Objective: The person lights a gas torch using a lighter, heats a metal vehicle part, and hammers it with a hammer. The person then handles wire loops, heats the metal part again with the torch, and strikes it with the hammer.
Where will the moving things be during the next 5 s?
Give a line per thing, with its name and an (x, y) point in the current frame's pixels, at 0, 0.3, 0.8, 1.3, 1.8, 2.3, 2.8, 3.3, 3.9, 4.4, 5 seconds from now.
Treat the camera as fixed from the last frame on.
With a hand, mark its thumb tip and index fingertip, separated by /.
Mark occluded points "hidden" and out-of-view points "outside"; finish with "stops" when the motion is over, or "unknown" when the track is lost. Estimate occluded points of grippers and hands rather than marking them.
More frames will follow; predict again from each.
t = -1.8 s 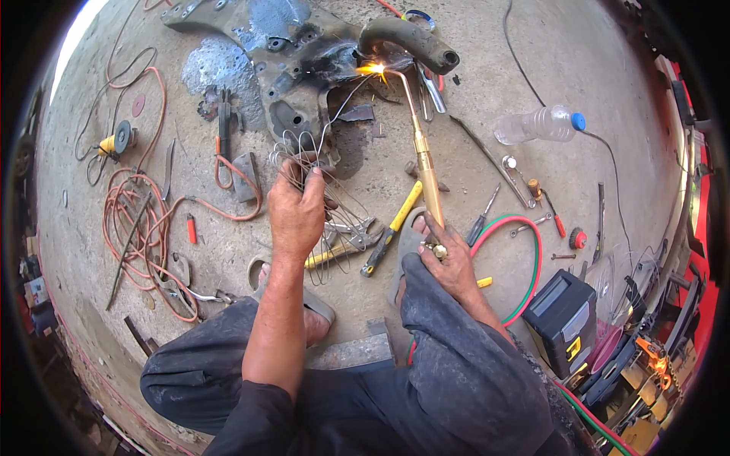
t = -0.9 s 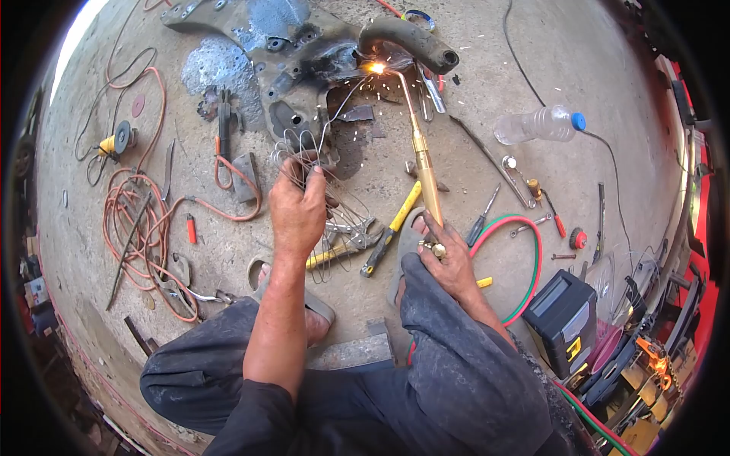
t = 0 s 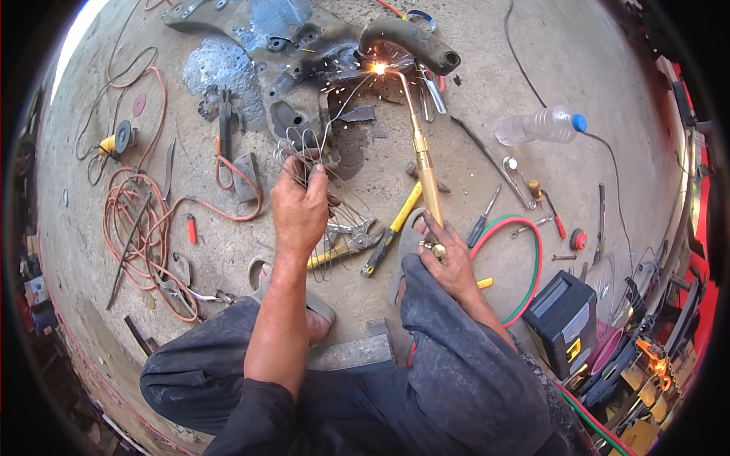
bundle of looped filler wire: (319, 188) (320, 187) (319, 187) (321, 184) (322, 183) (323, 182) (324, 179) (324, 178) stops

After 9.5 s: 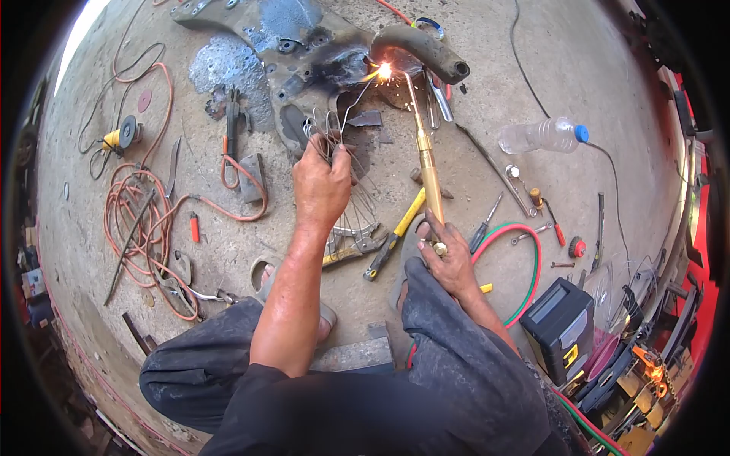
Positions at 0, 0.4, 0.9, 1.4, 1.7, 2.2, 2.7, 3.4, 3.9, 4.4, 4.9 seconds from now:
brass gas welding torch: (429, 169) (436, 177) (432, 169) (434, 167) (439, 166) (441, 162) (441, 162) (478, 167) (522, 173) (520, 176) (517, 176)
bundle of looped filler wire: (338, 171) (330, 204) (321, 224) stops
yellow-handled hammer: (403, 225) (403, 225) (403, 225) (413, 218) (389, 201) (344, 113) (354, 116) (355, 79) (360, 90) (354, 81) (351, 81)
left hand: (339, 147)/(341, 143) (331, 200)/(331, 196) (343, 230)/(329, 221) (401, 258)/(394, 241) (368, 236)/(352, 220) (302, 120)/(284, 108) (311, 121)/(298, 107) (328, 87)/(306, 77) (329, 88)/(306, 80) (324, 88)/(302, 80) (324, 90)/(301, 84)
right hand: (422, 246)/(428, 211) (445, 268)/(447, 228) (444, 246)/(440, 211) (440, 244)/(438, 209) (442, 242)/(441, 208) (448, 242)/(445, 209) (447, 243)/(445, 208) (473, 249)/(477, 211) (506, 254)/(514, 218) (505, 259)/(512, 222) (502, 262)/(509, 226)

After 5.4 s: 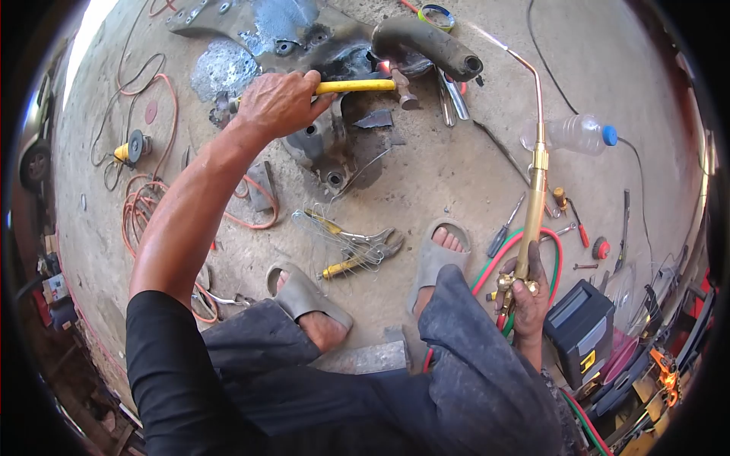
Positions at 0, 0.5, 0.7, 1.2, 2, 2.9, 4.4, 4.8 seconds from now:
brass gas welding torch: (537, 186) (539, 188) (538, 188) (517, 207) (465, 172) (456, 169) hidden (454, 170)
bundle of looped filler wire: (335, 234) (335, 234) (335, 234) (335, 234) (308, 248) (296, 170) (308, 165) (310, 164)
yellow-handled hammer: (354, 85) (357, 94) (355, 92) (418, 228) (421, 241) stops
left hand: (331, 96)/(305, 91) (332, 103)/(305, 96) (332, 101)/(306, 96) (403, 258)/(396, 238) (309, 248)/(299, 212) (301, 155)/(297, 153) (305, 155)/(299, 151) (307, 154)/(300, 151)
right hand: (515, 282)/(528, 239) (516, 283)/(529, 241) (515, 285)/(527, 243) (497, 299)/(510, 259) (473, 257)/(471, 216) (464, 250)/(462, 211) unknown

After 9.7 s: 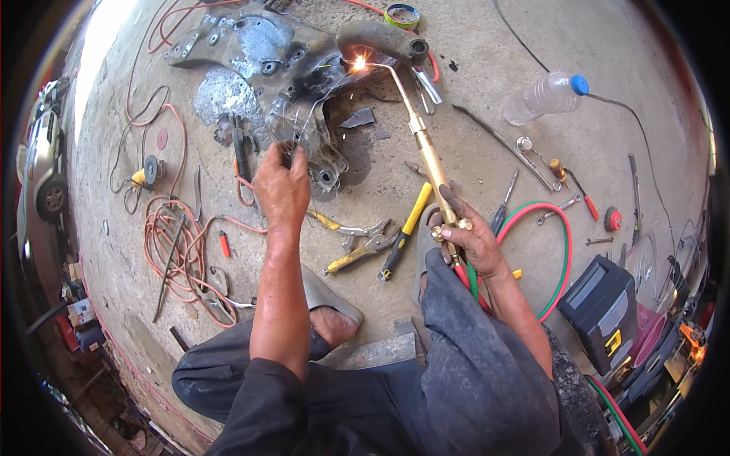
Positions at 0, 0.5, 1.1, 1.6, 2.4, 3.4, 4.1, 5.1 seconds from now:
bundle of looped filler wire: (301, 154) (309, 183) (311, 168) (316, 155) (317, 153) (316, 150) (317, 148) (322, 189)
left hand: (298, 148)/(291, 149) (307, 179)/(302, 180) (308, 166)/(302, 162) (311, 151)/(304, 151) (313, 150)/(304, 150) (312, 148)/(302, 148) (315, 147)/(304, 148) (326, 189)/(323, 185)

